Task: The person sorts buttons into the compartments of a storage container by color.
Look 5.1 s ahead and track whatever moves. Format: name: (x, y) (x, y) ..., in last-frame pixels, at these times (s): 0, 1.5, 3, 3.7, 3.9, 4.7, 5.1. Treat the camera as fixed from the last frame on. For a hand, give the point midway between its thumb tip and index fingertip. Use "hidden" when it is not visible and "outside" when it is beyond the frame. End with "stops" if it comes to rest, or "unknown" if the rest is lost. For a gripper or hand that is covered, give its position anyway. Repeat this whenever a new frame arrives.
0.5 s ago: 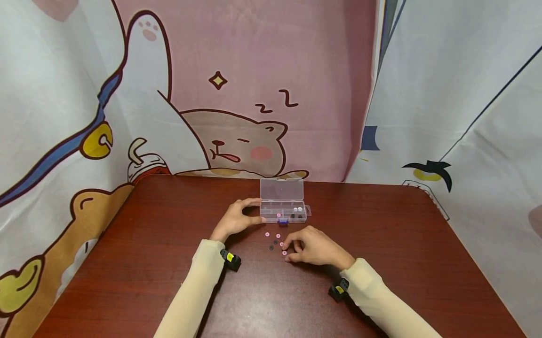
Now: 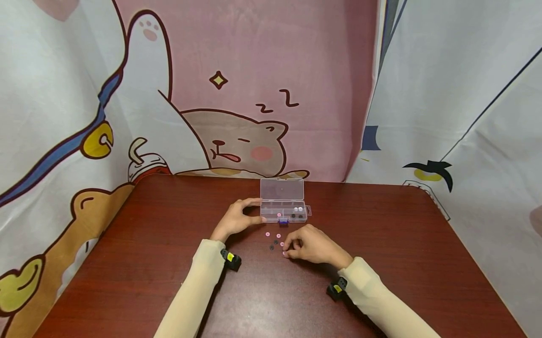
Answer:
pink button: (285, 253) (282, 236) (277, 208) (276, 207) (276, 209) (275, 219) (275, 219)
right hand: (291, 254) (288, 238) (282, 209) (282, 208) (282, 209) (285, 213) (285, 224)

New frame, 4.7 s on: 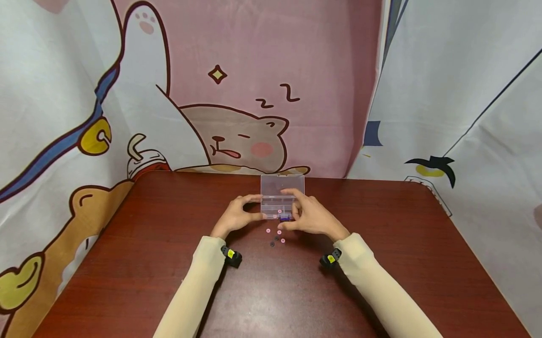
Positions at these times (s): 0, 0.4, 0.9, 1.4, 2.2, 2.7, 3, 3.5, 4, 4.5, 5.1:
pink button: (283, 240) (283, 240) (283, 240) (283, 240) (283, 240) (283, 240) (283, 240) (283, 240) (281, 234) (279, 225) (277, 214)
right hand: (286, 210) (285, 221) (286, 231) (286, 240) (289, 242) (289, 242) (289, 242) (288, 242) (287, 236) (285, 227) (283, 215)

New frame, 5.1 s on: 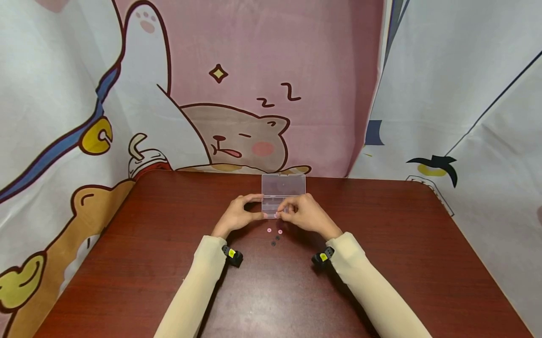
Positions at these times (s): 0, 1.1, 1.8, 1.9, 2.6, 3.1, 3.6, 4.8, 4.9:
right hand: (284, 215) (284, 205) (282, 205) (282, 206) (283, 219) (283, 228) (285, 233) stops

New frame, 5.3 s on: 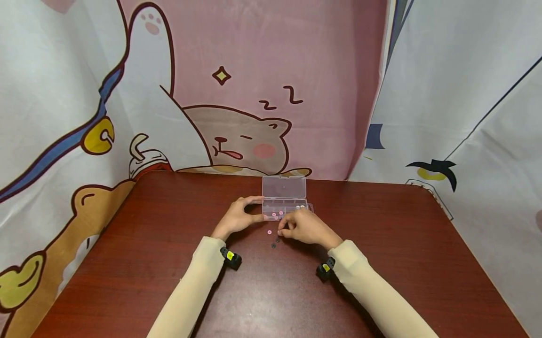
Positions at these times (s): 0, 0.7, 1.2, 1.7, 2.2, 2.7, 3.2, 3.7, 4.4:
pink button: (279, 232) (277, 221) (277, 213) (277, 208) hidden hidden hidden hidden hidden
right hand: (285, 234) (282, 223) (284, 215) (284, 209) (286, 207) (286, 209) (284, 216) (283, 227) (283, 240)

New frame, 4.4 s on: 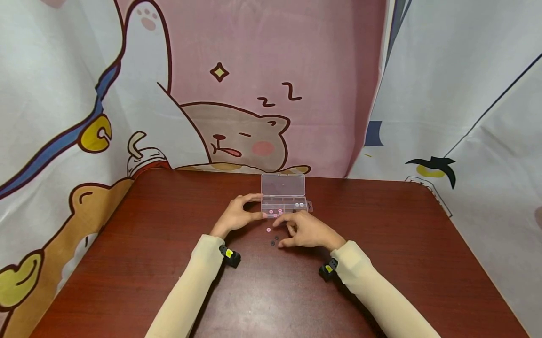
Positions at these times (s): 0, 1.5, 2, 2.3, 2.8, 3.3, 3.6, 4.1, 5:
black button: (277, 238) (276, 237) (272, 239) (272, 239) (272, 240) (273, 238) (276, 233) (284, 219) (287, 211)
right hand: (282, 238) (284, 240) (282, 238) (278, 240) (278, 241) (280, 239) (283, 233) (290, 219) (296, 206)

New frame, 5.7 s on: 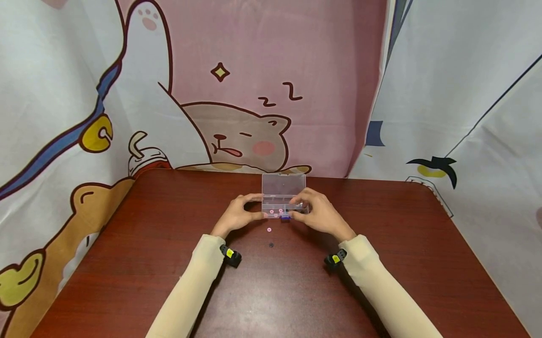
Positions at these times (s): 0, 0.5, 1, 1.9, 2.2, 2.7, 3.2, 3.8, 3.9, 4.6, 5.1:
black button: (271, 245) (271, 245) (271, 245) (271, 245) (271, 245) (271, 245) (271, 245) (274, 240) (274, 239) (283, 223) (292, 212)
right hand: (296, 210) (290, 221) (282, 236) (277, 249) (277, 248) (277, 248) (278, 247) (282, 242) (282, 241) (291, 225) (299, 214)

